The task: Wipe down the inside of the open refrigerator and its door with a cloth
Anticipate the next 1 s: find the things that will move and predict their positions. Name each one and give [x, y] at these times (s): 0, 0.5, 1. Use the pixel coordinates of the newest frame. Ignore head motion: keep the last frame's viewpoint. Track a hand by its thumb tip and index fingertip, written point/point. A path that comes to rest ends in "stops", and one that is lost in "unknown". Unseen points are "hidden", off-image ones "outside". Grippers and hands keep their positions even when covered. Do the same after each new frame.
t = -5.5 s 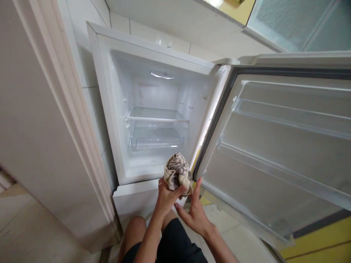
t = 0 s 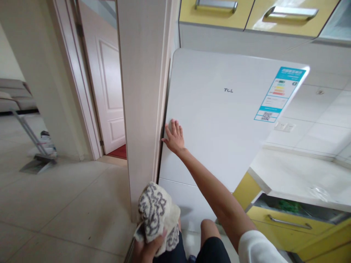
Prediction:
cream patterned cloth: hidden [182, 174] [234, 172]
right hand: [163, 139]/[166, 125] [201, 184]/[198, 162] [231, 180]/[230, 172]

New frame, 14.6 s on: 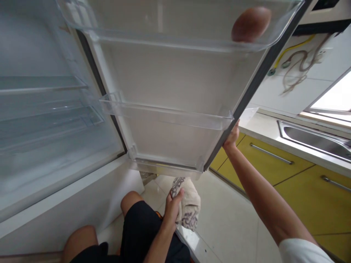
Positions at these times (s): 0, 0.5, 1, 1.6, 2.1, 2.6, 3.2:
cream patterned cloth: [186, 201] [123, 172] [187, 179] [154, 148] [144, 156] [159, 161] [194, 166]
white refrigerator door: hidden [184, 82] [181, 84] [178, 85] [182, 86] [179, 86] [177, 83]
left hand: [183, 190]/[180, 188] [125, 170]/[114, 170] [189, 191]/[190, 177] [146, 161]/[152, 143] [142, 160]/[151, 155] [154, 166]/[159, 164] [191, 167]/[191, 165]

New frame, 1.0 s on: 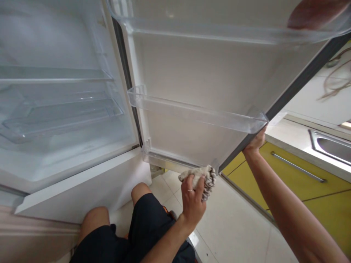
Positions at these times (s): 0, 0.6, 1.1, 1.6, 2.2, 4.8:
cream patterned cloth: [200, 179] [171, 143] [158, 150] [172, 157] [207, 167] [126, 140]
white refrigerator door: [203, 80] [200, 81] [203, 83] [200, 82] [199, 80] [220, 84]
left hand: [200, 191]/[203, 177] [162, 156]/[170, 138] [156, 154]/[164, 151] [167, 162]/[172, 160] [205, 167]/[204, 166] [124, 140]/[116, 138]

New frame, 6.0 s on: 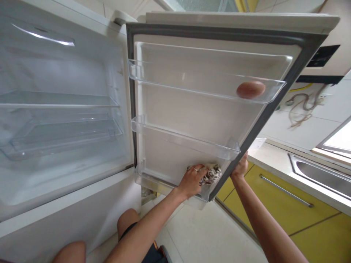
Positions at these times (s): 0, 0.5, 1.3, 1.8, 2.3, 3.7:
cream patterned cloth: [209, 174] [178, 178] [141, 157] [133, 179] [133, 183] hidden
left hand: [199, 181]/[208, 171] [173, 176]/[182, 177] [137, 155]/[133, 150] [125, 171]/[121, 169] [122, 182]/[119, 175] [165, 187]/[169, 180]

